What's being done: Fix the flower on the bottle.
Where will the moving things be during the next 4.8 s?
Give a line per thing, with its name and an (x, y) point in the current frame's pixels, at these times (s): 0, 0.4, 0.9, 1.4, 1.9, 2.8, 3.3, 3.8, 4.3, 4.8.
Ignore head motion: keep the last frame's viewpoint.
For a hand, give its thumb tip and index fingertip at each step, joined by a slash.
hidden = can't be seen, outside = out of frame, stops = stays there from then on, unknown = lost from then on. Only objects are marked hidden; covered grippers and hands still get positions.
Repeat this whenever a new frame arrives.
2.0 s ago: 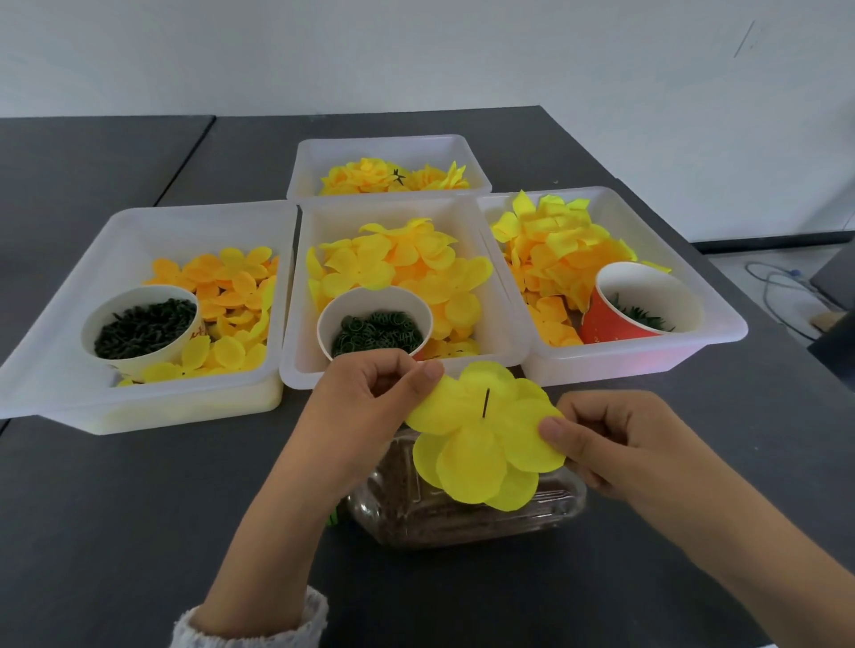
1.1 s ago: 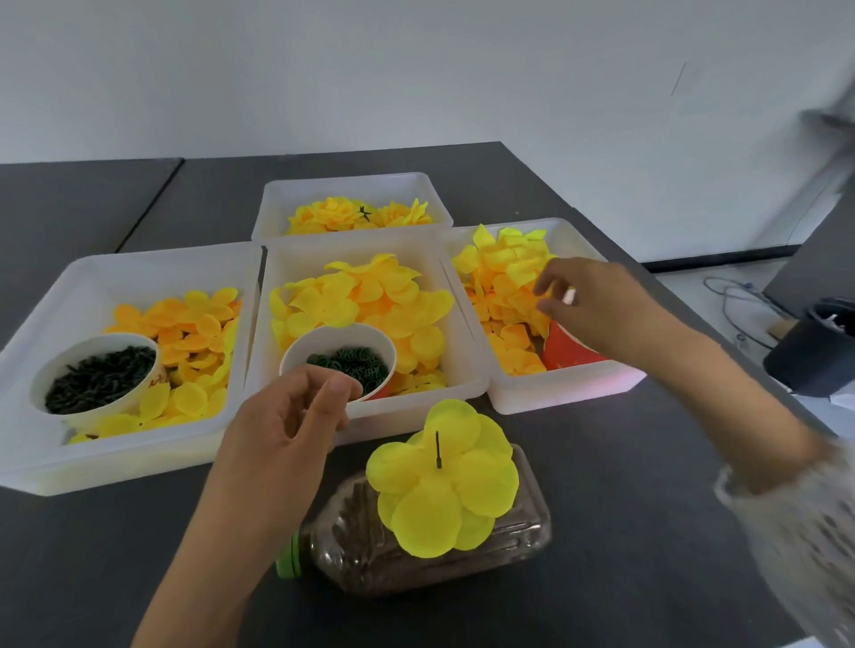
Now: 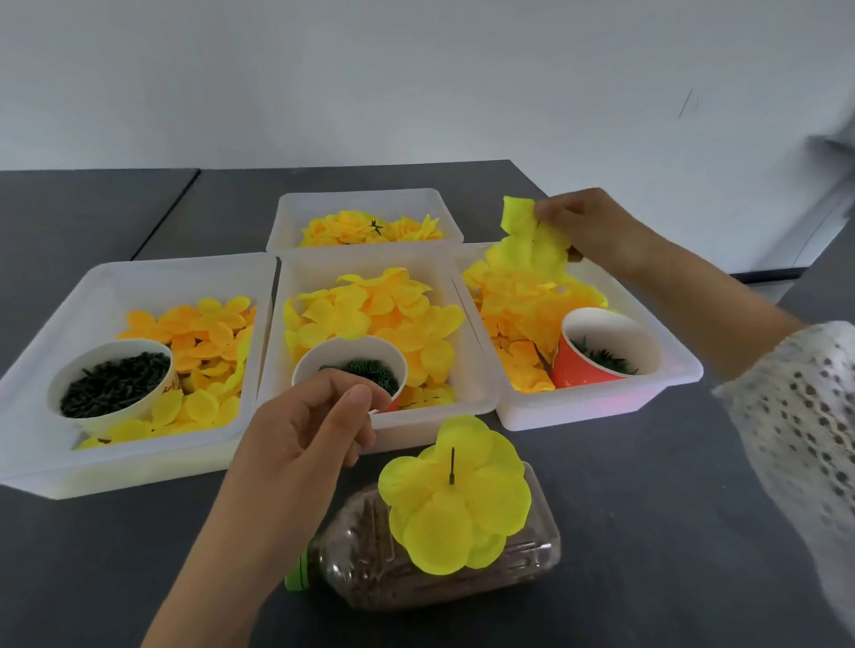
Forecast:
yellow pointed petal layer: (529, 244) (460, 374) (436, 453) (443, 460) (443, 465) (444, 487) (446, 481) (449, 511) stops
yellow pointed petal layer: hidden hidden hidden hidden hidden hidden hidden hidden (496, 229) (450, 364)
yellow pointed petal layer: hidden hidden hidden hidden hidden hidden hidden hidden (498, 282) (490, 447)
left hand: (360, 391)/(392, 408) (404, 349)/(417, 437) (402, 452)/(400, 523) (403, 475)/(392, 563) (418, 469)/(399, 556) (416, 496)/(411, 553) (384, 486)/(387, 559) (346, 413)/(353, 469) (322, 400)/(365, 426) (398, 379)/(431, 465)
right hand: (534, 207)/(532, 235) (462, 300)/(495, 350) (498, 400)/(543, 454) (498, 403)/(563, 461) (489, 397)/(547, 456) (485, 455)/(520, 490) (497, 425)/(536, 469) (512, 317)/(508, 283) (510, 215)/(527, 235) (486, 344)/(488, 367)

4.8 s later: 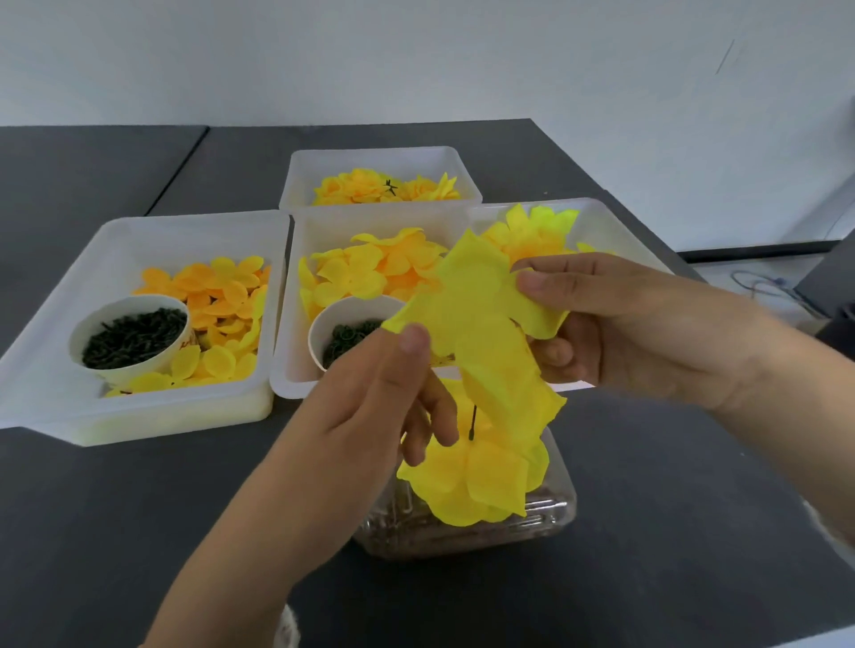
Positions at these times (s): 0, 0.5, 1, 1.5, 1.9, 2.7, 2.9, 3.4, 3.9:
yellow pointed petal layer: (478, 310) (562, 175) (504, 287) (448, 336) (455, 395) (459, 378) (462, 396) (480, 396) (479, 403)
yellow pointed petal layer: (517, 397) (516, 308) (392, 273) (389, 398) (396, 445) (358, 466) (318, 463) (344, 461) (358, 474)
left hand: (427, 319)/(455, 415) (477, 310)/(454, 344) (349, 267)/(427, 309) (399, 300)/(361, 349) (453, 327)/(393, 376) (399, 322)/(373, 393) (399, 356)/(339, 398) (435, 347)/(347, 387) (426, 367)/(351, 405)
right hand: (516, 291)/(518, 313) (591, 177)/(574, 208) (543, 276)/(489, 302) (499, 316)/(482, 376) (509, 394)/(511, 410) (512, 402)/(535, 472) (533, 387)/(538, 478) (544, 367)/(557, 471) (548, 400)/(569, 464)

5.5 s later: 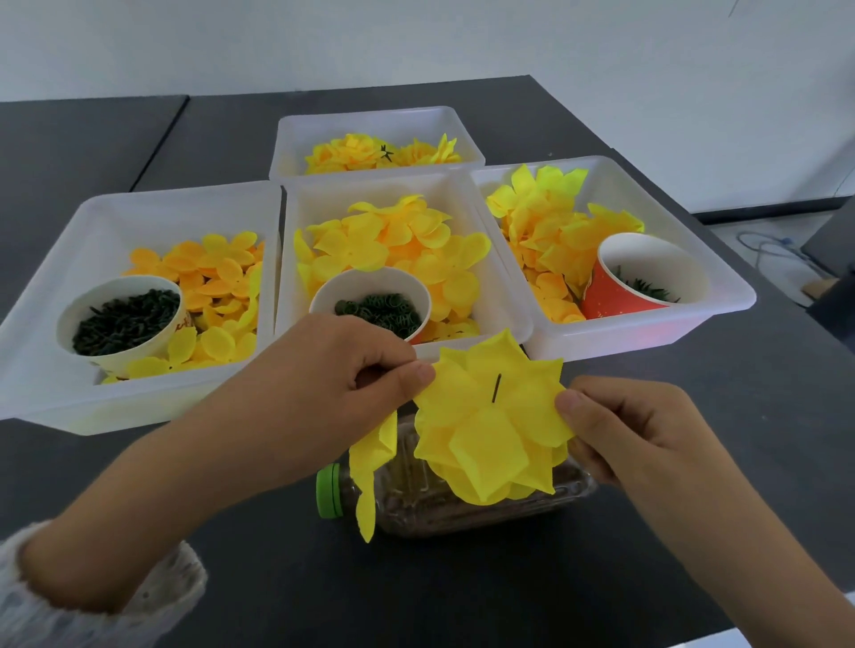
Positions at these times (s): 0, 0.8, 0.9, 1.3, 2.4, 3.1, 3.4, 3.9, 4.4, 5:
yellow pointed petal layer: (493, 405) (487, 419) (487, 419) (504, 454) (504, 454) (504, 454) (493, 430) (492, 430) (485, 484) (485, 484)
yellow pointed petal layer: (370, 461) (348, 488) (288, 467) (454, 312) (467, 306) (412, 265) (494, 269) (526, 322) (524, 356) (504, 396)
left hand: (435, 362)/(368, 401) (413, 365)/(335, 421) (357, 323)/(284, 386) (429, 217)/(331, 255) (418, 333)/(417, 306) (367, 251)/(381, 235) (447, 279)/(461, 278) (482, 310)/(482, 296) (471, 300)/(466, 296) (464, 327)/(477, 316)
right hand: (562, 398)/(590, 463) (532, 423)/(556, 478) (553, 420)/(565, 474) (789, 285)/(620, 300) (586, 288)/(545, 298) (612, 311)/(595, 311) (518, 406)/(529, 433) (536, 408)/(532, 421) (567, 355)/(612, 436) (573, 445)/(573, 501)

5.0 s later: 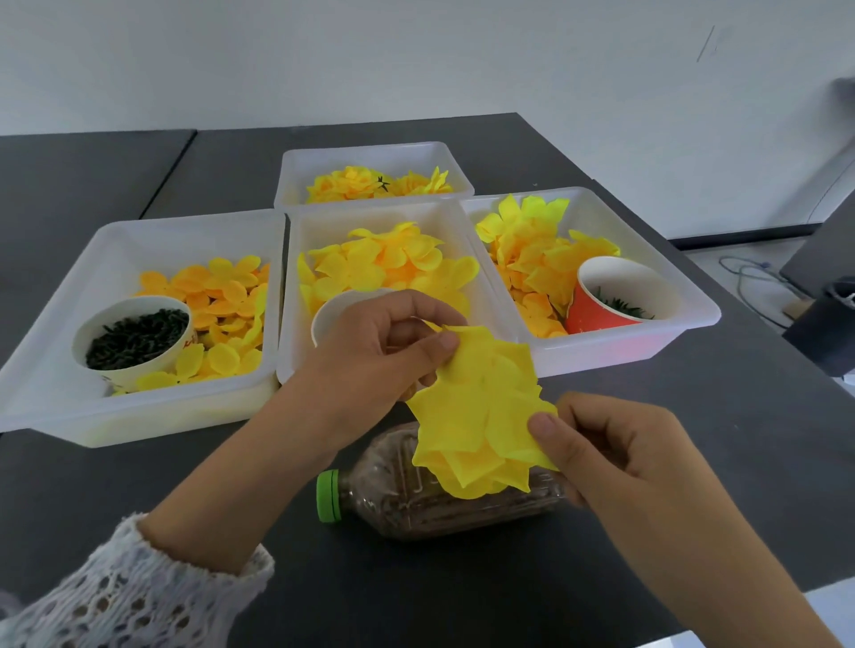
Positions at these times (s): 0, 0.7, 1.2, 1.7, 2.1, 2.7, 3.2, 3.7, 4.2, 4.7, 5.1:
yellow pointed petal layer: (486, 394) (477, 387) (479, 401) (479, 417) (481, 423) (487, 423) (490, 427) (481, 422) (491, 427) stops
left hand: (452, 337)/(464, 328) (455, 320)/(467, 315) (455, 339)/(463, 336) (465, 357)/(469, 351) (465, 367)/(473, 359) (445, 378)/(467, 376) (443, 380)/(470, 391) (448, 325)/(469, 331) (510, 413)/(522, 408) (494, 424)/(517, 419) (495, 449)/(519, 424)
right hand: (542, 429)/(546, 482) (519, 418)/(526, 471) (516, 443)/(537, 498) (506, 469)/(504, 511) (505, 466)/(502, 509) (484, 453)/(501, 509) (485, 464)/(500, 517) (543, 471)/(543, 545) (713, 279)/(697, 305) (598, 298)/(581, 294) (610, 299)/(590, 297)

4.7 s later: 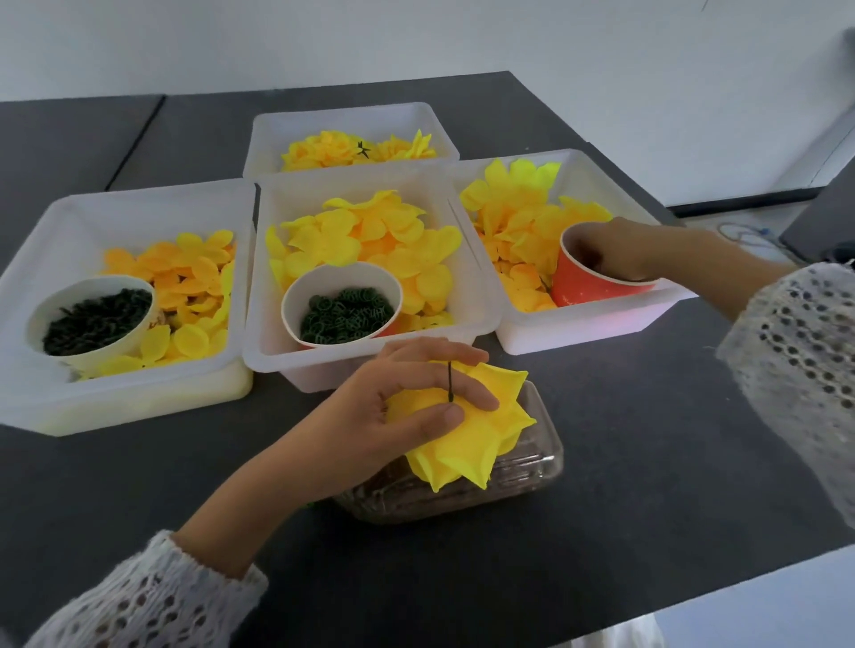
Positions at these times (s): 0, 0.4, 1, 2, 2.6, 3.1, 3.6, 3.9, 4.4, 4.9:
yellow pointed petal layer: (461, 417) (461, 414) (460, 418) (462, 413) (460, 415) (461, 414) (460, 415) (459, 415) (461, 420) (455, 434)
green plastic calyx: hidden hidden (618, 252) (553, 396) (544, 397) (519, 522) (516, 518) (598, 471) (598, 420) (470, 316)
left hand: (469, 407)/(495, 401) (471, 433)/(497, 406) (469, 434)/(495, 404) (434, 475)/(463, 455) (465, 482)/(460, 463) (450, 470)/(457, 461) (428, 459)/(441, 459) (441, 466)/(454, 468) (444, 473)/(455, 458) (456, 476)/(468, 453)
right hand: (589, 269)/(572, 265) (602, 270)/(581, 268) (626, 235)/(612, 246) (551, 378)/(538, 393) (540, 380)/(525, 389) (522, 515)/(511, 523) (528, 518)/(496, 508) (607, 469)/(582, 469) (596, 411)/(590, 414) (475, 309)/(476, 310)

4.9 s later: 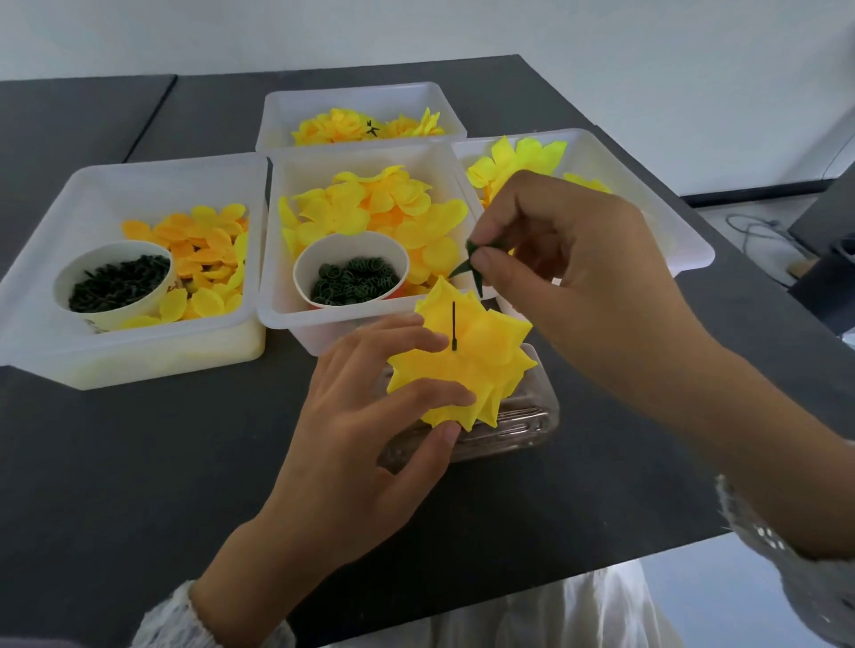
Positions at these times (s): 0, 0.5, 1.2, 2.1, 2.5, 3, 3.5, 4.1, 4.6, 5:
green plastic calyx: (472, 261) (445, 279) (446, 300) (450, 305) (449, 313) (446, 351) (448, 356) (452, 347) stops
left hand: (456, 412)/(468, 394) (460, 417)/(466, 407) (449, 396)/(452, 383) (453, 413)/(463, 399) (453, 415)/(462, 400) (441, 428)/(461, 396) (339, 361)/(353, 326) (450, 339)/(445, 336) (449, 339)/(450, 329) (455, 339)/(452, 341)
right hand: (476, 255)/(477, 255) (451, 269)/(451, 271) (461, 282)/(447, 288) (468, 291)/(469, 302) (457, 304)/(465, 313) (438, 350)/(453, 346) (437, 354)/(458, 356) (445, 338)/(457, 337) (449, 345)/(464, 341) (452, 344)/(465, 342)

